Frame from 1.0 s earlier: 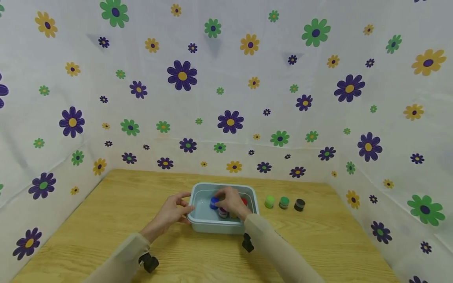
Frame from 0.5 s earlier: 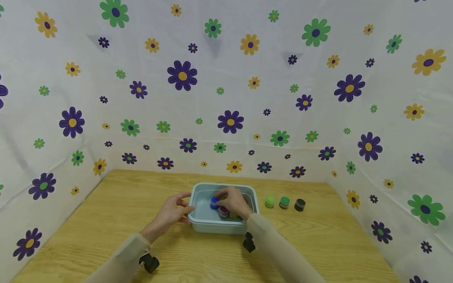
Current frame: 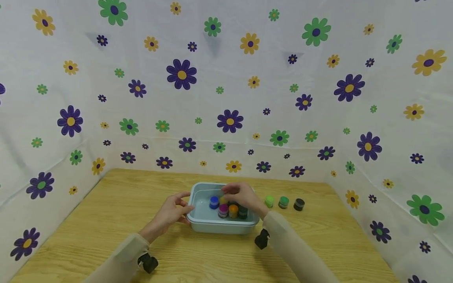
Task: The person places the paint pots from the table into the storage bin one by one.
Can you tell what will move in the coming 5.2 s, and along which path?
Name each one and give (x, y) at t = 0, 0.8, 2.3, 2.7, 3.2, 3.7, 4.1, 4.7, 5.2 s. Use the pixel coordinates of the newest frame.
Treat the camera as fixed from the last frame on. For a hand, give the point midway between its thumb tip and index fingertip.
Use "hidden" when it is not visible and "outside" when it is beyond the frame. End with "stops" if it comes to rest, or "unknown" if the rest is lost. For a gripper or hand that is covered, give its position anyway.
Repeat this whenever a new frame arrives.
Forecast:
lime green paint pot: (269, 201) (269, 201) (267, 205) (264, 206) (262, 194) (256, 189) (245, 190) (226, 198) (218, 202)
right hand: (224, 192) (253, 184) (264, 201) (263, 201) (260, 190) (254, 184) (243, 187) (224, 195) (216, 199)

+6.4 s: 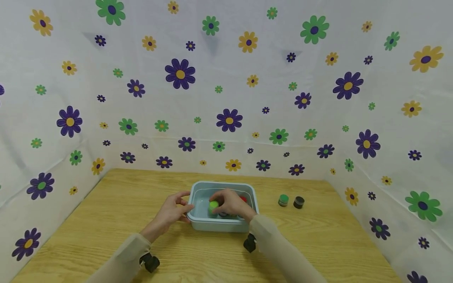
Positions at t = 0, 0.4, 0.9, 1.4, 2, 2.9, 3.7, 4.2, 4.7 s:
emerald green paint pot: (283, 200) (283, 200) (283, 200) (283, 200) (283, 200) (283, 200) (283, 200) (281, 201) (276, 205)
right hand: (213, 204) (213, 206) (212, 205) (214, 204) (228, 194) (257, 186) (279, 191) (277, 196) (273, 201)

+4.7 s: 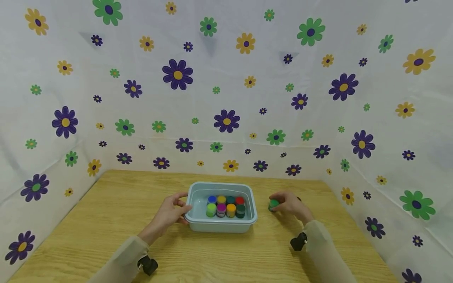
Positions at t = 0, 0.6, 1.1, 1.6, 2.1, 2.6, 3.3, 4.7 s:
emerald green paint pot: (273, 205) (267, 197) (260, 189) (249, 190) (229, 198) (213, 202) (203, 201) (203, 203)
right hand: (271, 201) (265, 193) (258, 185) (247, 187) (227, 195) (212, 199) (202, 198) (203, 201)

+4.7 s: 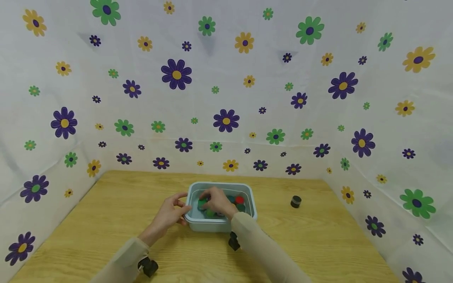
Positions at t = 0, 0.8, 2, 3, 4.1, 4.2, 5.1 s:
right hand: (203, 201) (207, 196) (241, 186) (274, 190) (293, 193) (293, 194) (290, 199)

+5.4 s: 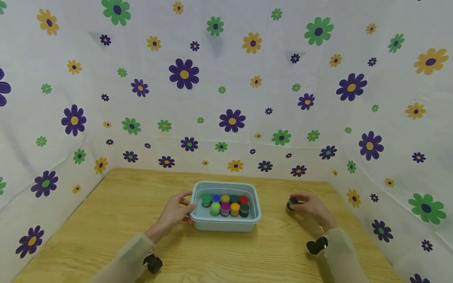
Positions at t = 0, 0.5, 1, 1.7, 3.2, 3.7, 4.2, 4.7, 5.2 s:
black paint pot: (292, 204) (281, 200) (271, 199) (249, 200) (211, 205) (207, 207) stops
right hand: (289, 199) (279, 196) (267, 196) (246, 197) (208, 202) stops

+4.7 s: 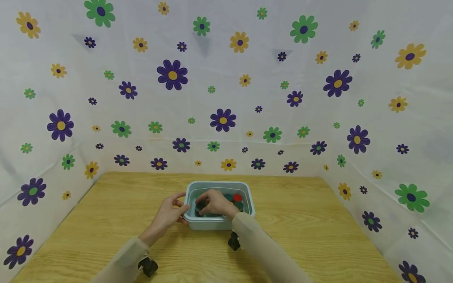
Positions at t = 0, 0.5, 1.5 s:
right hand: (200, 206) (199, 204) (216, 200)

